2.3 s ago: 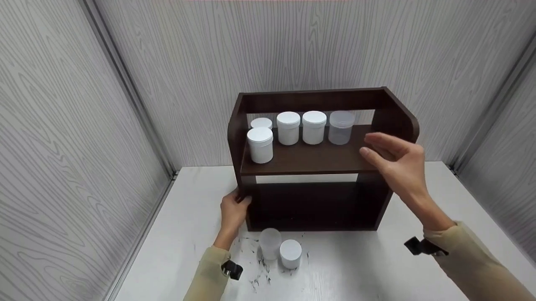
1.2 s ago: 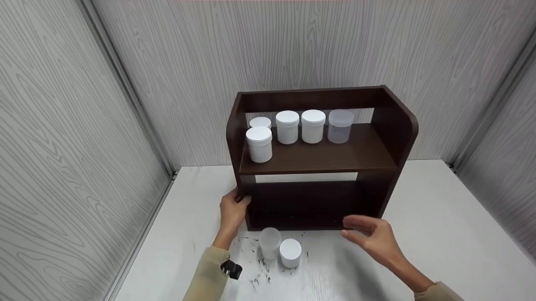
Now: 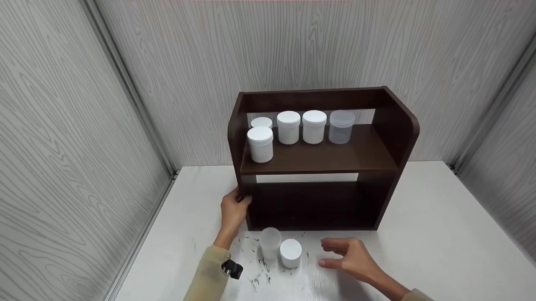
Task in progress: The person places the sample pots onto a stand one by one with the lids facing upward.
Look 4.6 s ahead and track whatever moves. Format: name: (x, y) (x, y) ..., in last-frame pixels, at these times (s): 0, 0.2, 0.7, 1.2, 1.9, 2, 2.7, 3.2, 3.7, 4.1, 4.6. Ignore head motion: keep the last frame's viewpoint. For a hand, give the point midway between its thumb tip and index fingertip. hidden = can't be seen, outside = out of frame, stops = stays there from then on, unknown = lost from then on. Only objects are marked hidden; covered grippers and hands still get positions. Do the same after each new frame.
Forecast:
small white lidded pot: (291, 253) (291, 253) (291, 253) (291, 253) (291, 253) (291, 253) (293, 253) (294, 254) (295, 253) (299, 252) (305, 247)
right hand: (316, 246) (309, 247) (297, 245) (289, 244) (287, 244) (287, 244) (289, 244) (289, 245) (292, 244) (295, 244) (301, 238)

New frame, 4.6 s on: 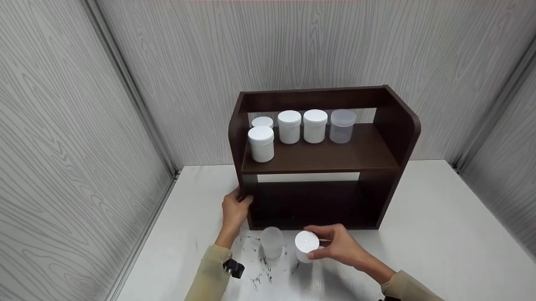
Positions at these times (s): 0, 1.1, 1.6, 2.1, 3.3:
small white lidded pot: (307, 247) (314, 214) (313, 197) (309, 174) (297, 147)
right hand: (303, 237) (310, 205) (309, 188) (306, 163) (292, 135)

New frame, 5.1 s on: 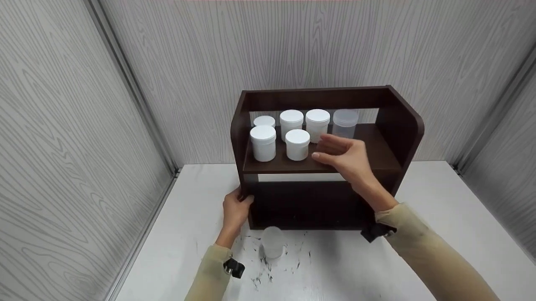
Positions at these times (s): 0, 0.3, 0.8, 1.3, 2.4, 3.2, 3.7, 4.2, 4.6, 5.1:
right hand: (314, 142) (324, 163) (334, 199) (343, 225) (346, 247) (323, 245) (301, 237) (281, 230) (276, 229) (271, 230)

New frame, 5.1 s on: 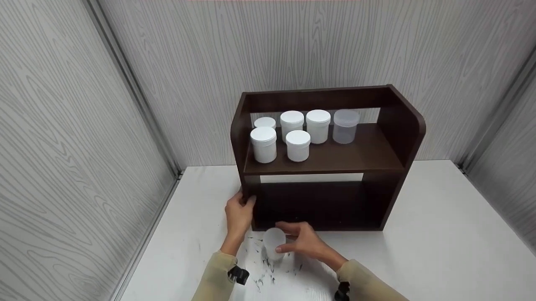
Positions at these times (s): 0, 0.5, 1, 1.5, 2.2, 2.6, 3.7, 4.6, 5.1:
translucent plastic pot: (275, 242) (276, 243) (279, 245) (281, 246) (283, 246) (285, 247) (302, 245) (317, 240) (323, 231)
right hand: (273, 231) (272, 234) (275, 235) (278, 236) (279, 237) (281, 236) (298, 234) (312, 229) (318, 220)

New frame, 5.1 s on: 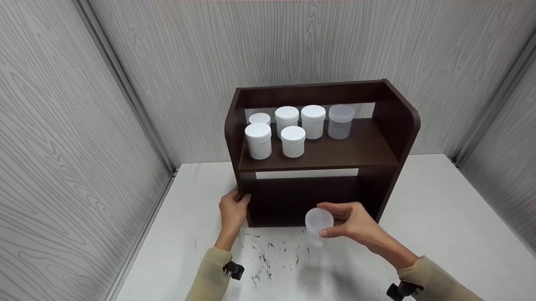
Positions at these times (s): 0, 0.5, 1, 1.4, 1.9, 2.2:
translucent plastic pot: (318, 227) (324, 208) (328, 193) (329, 175) (332, 155) (329, 145)
right hand: (314, 216) (321, 196) (325, 181) (327, 163) (328, 141) (326, 131)

